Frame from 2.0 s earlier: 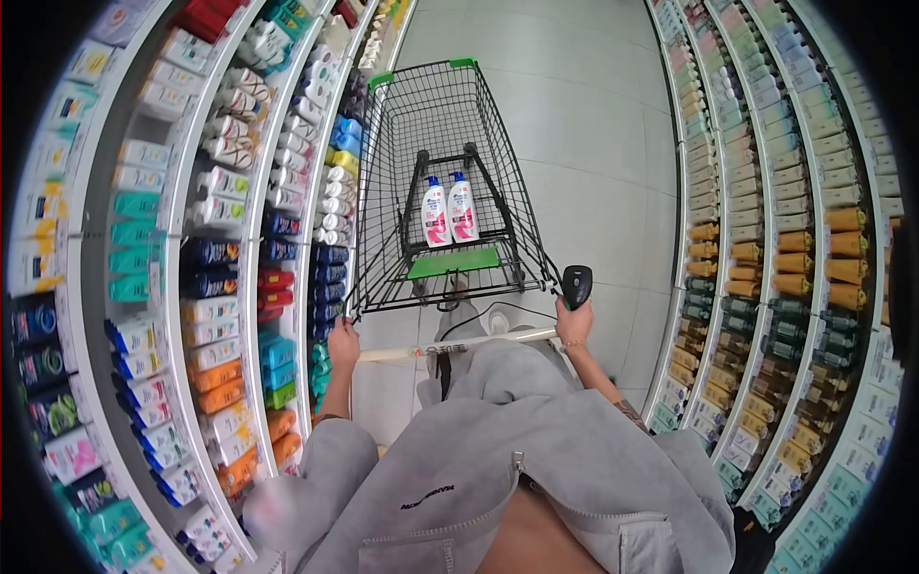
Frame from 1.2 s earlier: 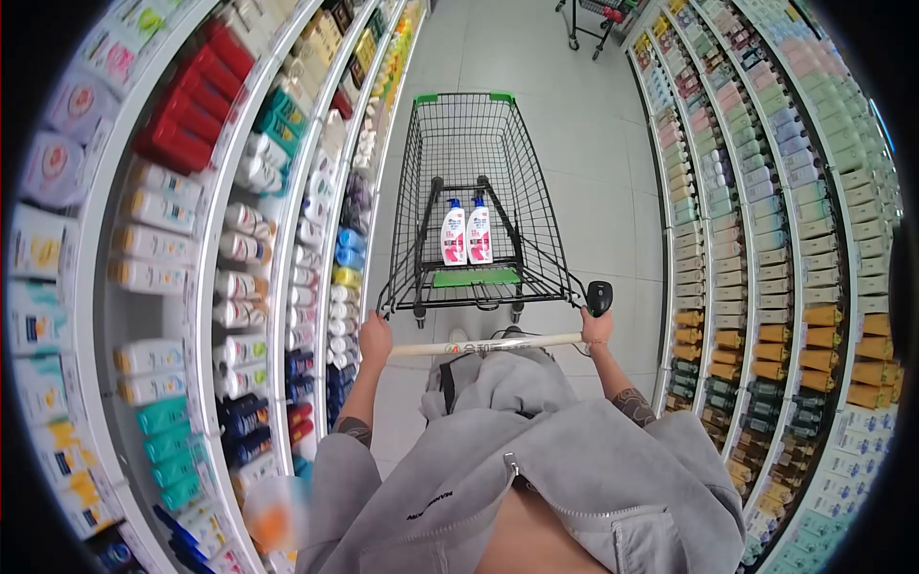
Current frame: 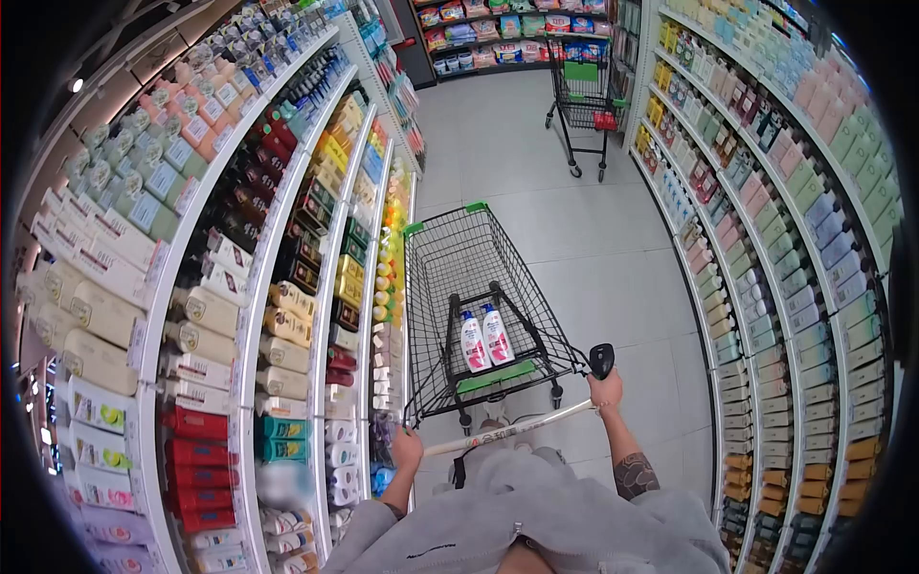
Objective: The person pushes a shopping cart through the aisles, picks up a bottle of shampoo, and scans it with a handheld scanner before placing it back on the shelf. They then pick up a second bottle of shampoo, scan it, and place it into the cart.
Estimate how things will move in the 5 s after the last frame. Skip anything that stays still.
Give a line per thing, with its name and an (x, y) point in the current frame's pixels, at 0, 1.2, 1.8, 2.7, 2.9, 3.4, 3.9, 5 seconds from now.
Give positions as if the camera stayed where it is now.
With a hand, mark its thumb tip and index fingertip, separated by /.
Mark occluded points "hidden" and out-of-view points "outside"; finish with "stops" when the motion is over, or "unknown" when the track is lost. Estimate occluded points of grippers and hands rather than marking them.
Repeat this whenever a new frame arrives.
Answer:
black wire shopping cart with green trim: (481, 323) (461, 152) (466, 112) (455, 74) (458, 71) (465, 54) (467, 44) (473, 34)
black handheld barcode scanner: (602, 360) (551, 187) (530, 135) (517, 84) (520, 79) (519, 60) (508, 51) (507, 41)
left hand: (409, 428)/(405, 431) (399, 213)/(395, 218) (403, 157)/(399, 163) (418, 103)/(415, 106) (423, 97)/(420, 100) (437, 76)/(435, 79) (431, 63)/(429, 66) (441, 43)/(440, 45)
right hand: (590, 375)/(603, 373) (541, 195)/(552, 197) (522, 139)/(532, 141) (510, 88)/(518, 89) (513, 83)/(520, 84) (514, 63)/(521, 63) (501, 54)/(507, 54) (501, 43)/(507, 44)

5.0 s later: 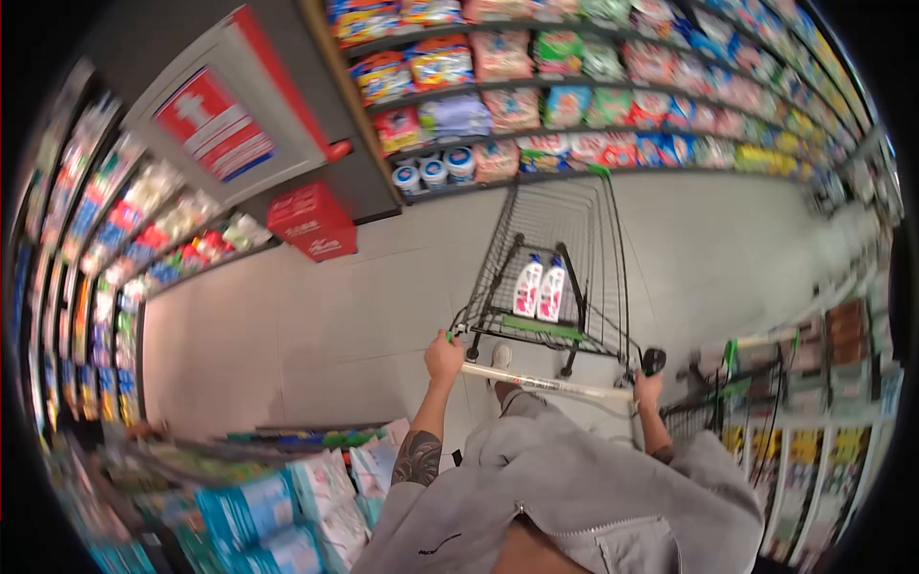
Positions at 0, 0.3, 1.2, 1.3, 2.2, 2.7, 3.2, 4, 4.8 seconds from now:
black wire shopping cart with green trim: (550, 276) (567, 234) (528, 202) (525, 201) (528, 265) (549, 325) (556, 406) (572, 503) outside
black handheld barcode scanner: (653, 360) (660, 336) (564, 323) (545, 325) (421, 384) (400, 399) (403, 415) (433, 475) (450, 569)
left hand: (451, 339)/(446, 337) (462, 294)/(456, 298) (417, 199)/(412, 199) (413, 192)/(410, 191) (445, 186)/(444, 184) (494, 207)/(493, 203) (558, 250)/(553, 247) (634, 350)/(629, 343) (651, 490)/(652, 481)
right hand: (637, 371)/(648, 369) (644, 345)/(657, 352) (546, 315)/(554, 333) (526, 316)/(532, 334) (414, 363)/(410, 379) (401, 380)/(391, 396) (411, 398)/(397, 407) (444, 463)/(427, 463) (467, 561)/(442, 559)

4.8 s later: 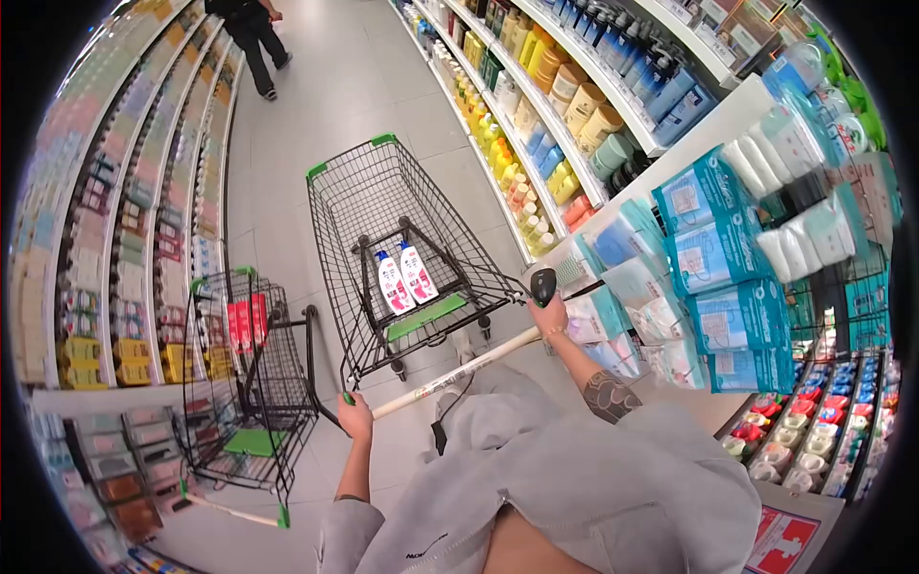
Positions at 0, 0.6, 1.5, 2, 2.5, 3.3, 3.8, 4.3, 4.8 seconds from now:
black wire shopping cart with green trim: (399, 263) (388, 166) (361, 83) (359, 51) (367, 27) (359, 5) outside outside outside
black handheld barcode scanner: (543, 286) (510, 196) (456, 99) (447, 59) (441, 30) (419, 4) outside outside outside
left hand: (351, 393)/(352, 400) (326, 297)/(326, 305) (296, 169)/(295, 178) (305, 115)/(303, 120) (319, 85)/(317, 86) (313, 46)/(312, 49) (319, 27)/(319, 30) (330, 10)/(330, 12) (328, 1)/(327, 3)
right hand: (529, 301)/(550, 294) (499, 206)/(517, 207) (445, 105)/(462, 106) (436, 63)/(454, 64) (433, 33)/(445, 35) (412, 7)/(423, 7) outside outside outside

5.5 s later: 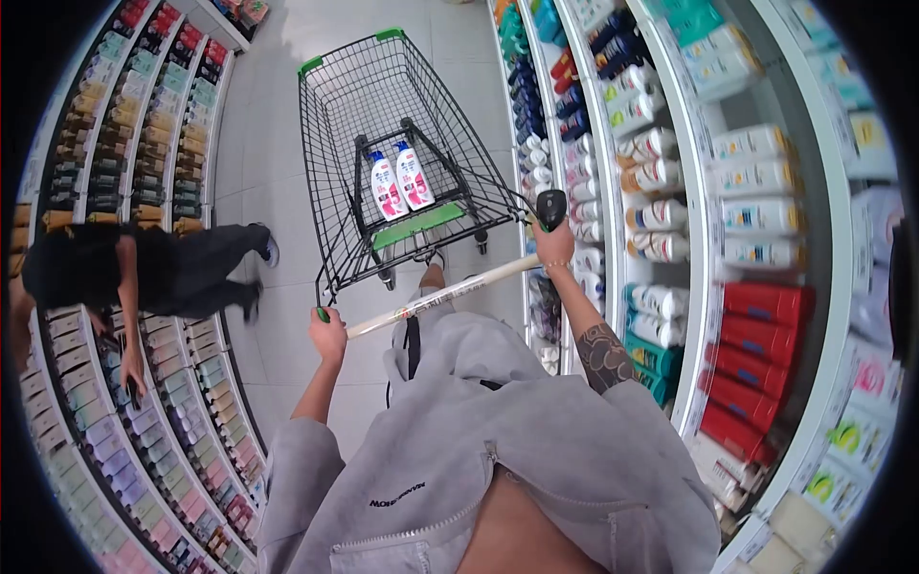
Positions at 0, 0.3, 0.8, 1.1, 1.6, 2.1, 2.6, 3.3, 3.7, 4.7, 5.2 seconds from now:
black wire shopping cart with green trim: (399, 175) (400, 114) (381, 52) (372, 15) outside outside outside outside outside outside outside
black handheld barcode scanner: (551, 208) (551, 153) (526, 78) (506, 29) outside outside outside outside outside outside outside
left hand: (328, 307)/(331, 315) (337, 244)/(338, 252) (321, 153)/(321, 163) (318, 103)/(318, 112) (324, 44)/(322, 50) (310, 9)/(305, 16) (252, 91)/(254, 98) (209, 99)/(211, 104) (196, 34)/(199, 36) outside unknown
right hand: (534, 222)/(555, 222) (536, 163)/(552, 168) (512, 87)/(529, 91) (497, 36)/(514, 38) outside outside outside (342, 3)/(354, 8) outside/(323, 4) outside outside

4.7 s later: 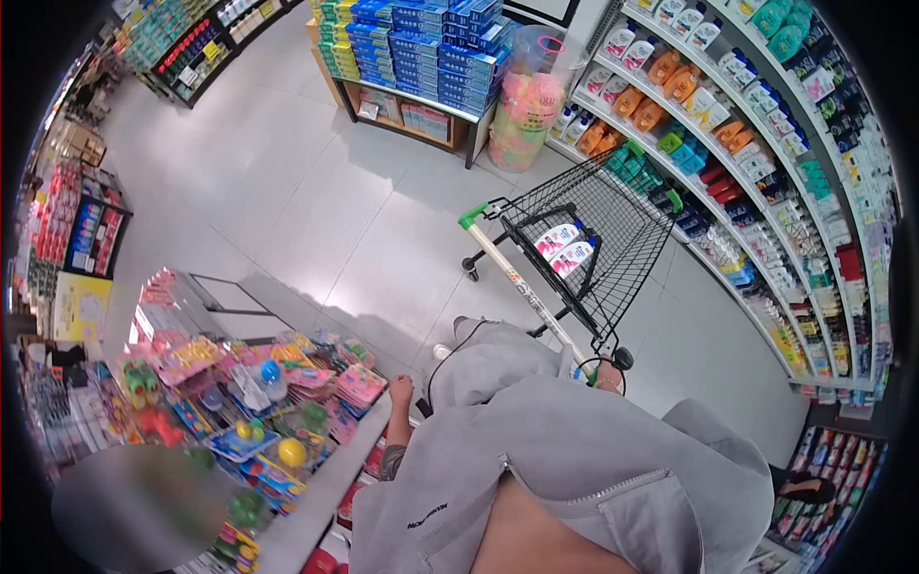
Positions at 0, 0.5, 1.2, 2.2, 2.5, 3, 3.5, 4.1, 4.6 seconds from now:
black wire shopping cart with green trim: (582, 251) (568, 247) (577, 197) (605, 149) (631, 161) (683, 204) (717, 233) (753, 274) (770, 313)
black handheld barcode scanner: (622, 359) (575, 369) (552, 307) (543, 257) (569, 249) (629, 265) (677, 292) (718, 331) (741, 374)
right hand: (602, 360)/(611, 366) (555, 359)/(559, 371) (535, 291)/(533, 306) (535, 238)/(531, 260) (562, 232)/(556, 247) (625, 247)/(617, 259) (675, 275)/(667, 286) (716, 316)/(711, 328) (741, 362)/(735, 371)

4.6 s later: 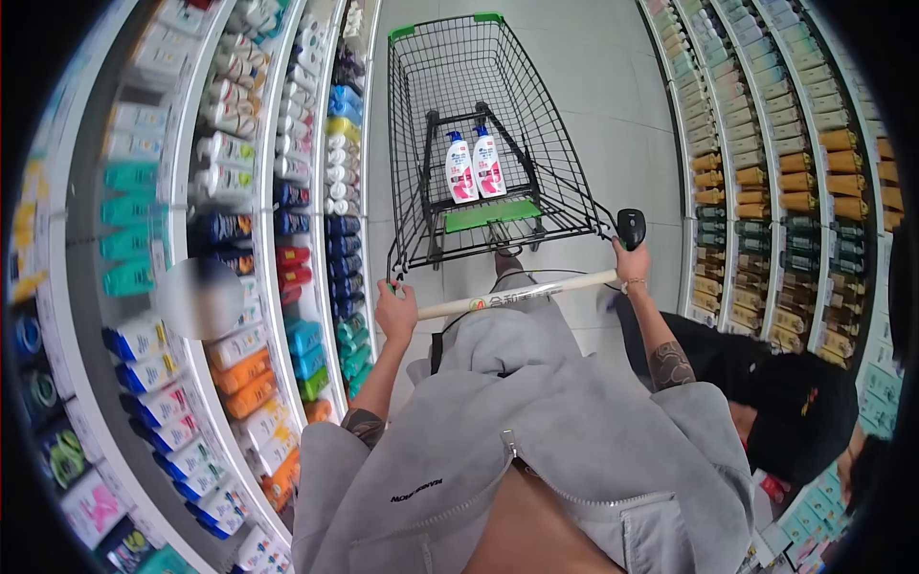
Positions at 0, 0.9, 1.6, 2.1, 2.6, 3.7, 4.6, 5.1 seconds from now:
black wire shopping cart with green trim: (474, 155) (464, 1) outside outside outside outside outside outside
black handheld barcode scanner: (630, 227) (586, 42) outside outside outside outside outside outside
left hand: (404, 287)/(393, 286) (385, 77)/(377, 79) outside outside outside outside outside outside
right hand: (613, 238)/(627, 241) (574, 48)/(590, 53) outside outside outside outside outside outside

